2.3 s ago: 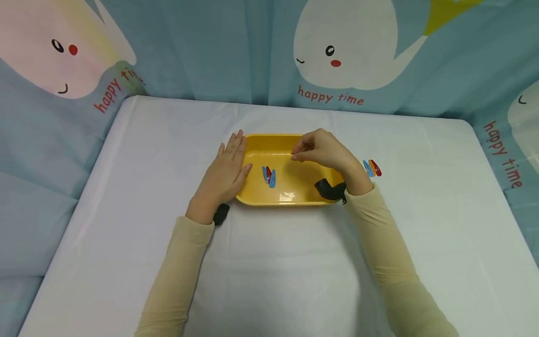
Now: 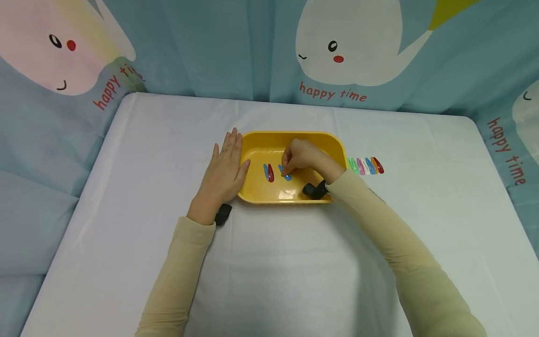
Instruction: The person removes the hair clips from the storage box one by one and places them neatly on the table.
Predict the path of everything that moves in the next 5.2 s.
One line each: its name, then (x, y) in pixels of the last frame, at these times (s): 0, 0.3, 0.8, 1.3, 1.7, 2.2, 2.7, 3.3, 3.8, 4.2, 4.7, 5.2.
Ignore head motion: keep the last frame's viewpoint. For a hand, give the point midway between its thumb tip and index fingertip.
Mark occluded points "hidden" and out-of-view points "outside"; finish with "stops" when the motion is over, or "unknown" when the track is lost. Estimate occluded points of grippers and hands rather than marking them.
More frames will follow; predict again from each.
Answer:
blue hair clip: (285, 173) (285, 173) (286, 173) (293, 172) (300, 168) (309, 167) (319, 166) (334, 163) (346, 157) (354, 154) (367, 151) (378, 151)
right hand: (279, 172) (279, 173) (280, 172) (289, 172) (294, 167) (304, 166) (315, 165) (332, 162) (345, 157) (352, 153) (365, 150) (376, 149)

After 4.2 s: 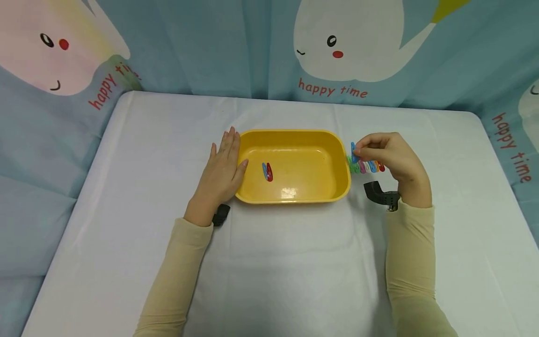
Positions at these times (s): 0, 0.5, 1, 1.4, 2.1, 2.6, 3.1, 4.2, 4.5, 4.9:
blue hair clip: (354, 153) (367, 149) (379, 149) (381, 150) (390, 157) (386, 161) stops
right hand: (352, 151) (365, 148) (377, 147) (381, 147) (390, 154) (383, 158) (382, 160) (387, 156) (387, 153) (380, 147)

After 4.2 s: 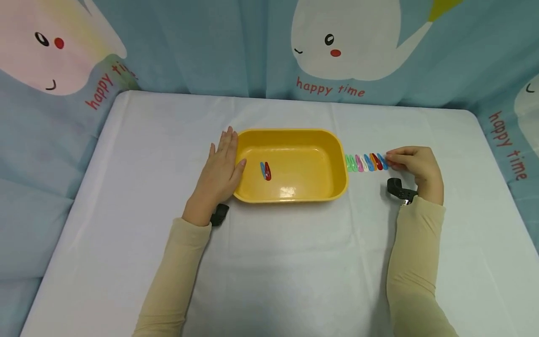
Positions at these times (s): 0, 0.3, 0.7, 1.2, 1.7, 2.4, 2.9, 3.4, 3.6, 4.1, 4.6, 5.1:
right hand: (385, 154) (385, 151) (378, 146) (359, 144) (331, 146) (298, 149) (277, 156) (268, 167) (267, 168) (265, 170) (267, 169) (271, 170)

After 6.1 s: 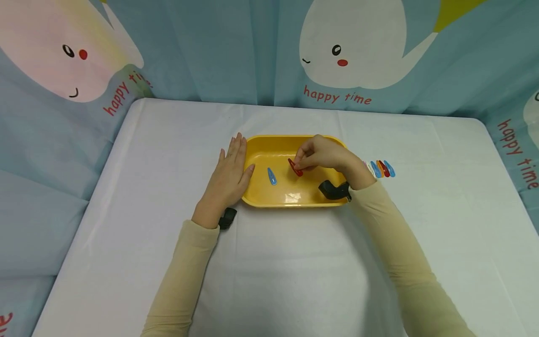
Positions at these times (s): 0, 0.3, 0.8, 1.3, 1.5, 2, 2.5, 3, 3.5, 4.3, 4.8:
red hair clip: (296, 168) (302, 166) (319, 163) (337, 161) (344, 162) (358, 159) (372, 156) (386, 155) (396, 158) (397, 167) (397, 167)
right hand: (292, 167) (299, 164) (318, 162) (336, 161) (343, 162) (357, 160) (370, 156) (383, 154) (393, 159) (395, 164) (395, 164)

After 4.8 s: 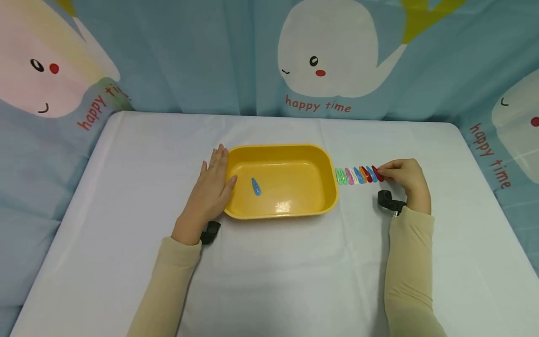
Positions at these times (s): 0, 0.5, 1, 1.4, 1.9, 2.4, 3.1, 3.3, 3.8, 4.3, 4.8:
blue hair clip: (256, 186) (256, 186) (256, 186) (256, 186) (256, 186) (256, 186) (256, 186) (255, 187) (255, 187) (259, 186) (267, 183)
right hand: (377, 170) (379, 169) (377, 158) (353, 157) (308, 166) (279, 171) (253, 183) (253, 185) (252, 187) (253, 187) (261, 183)

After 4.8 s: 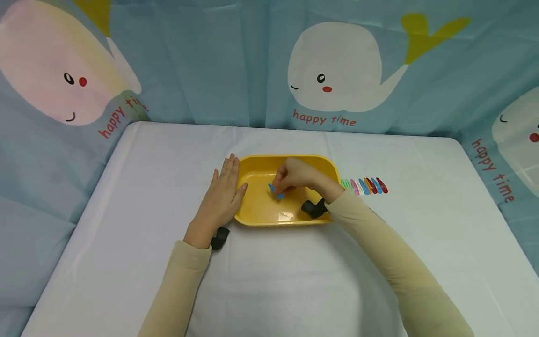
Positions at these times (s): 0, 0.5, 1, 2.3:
blue hair clip: (275, 192) (291, 187) (314, 183) hidden
right hand: (270, 191) (287, 186) (312, 182) unknown

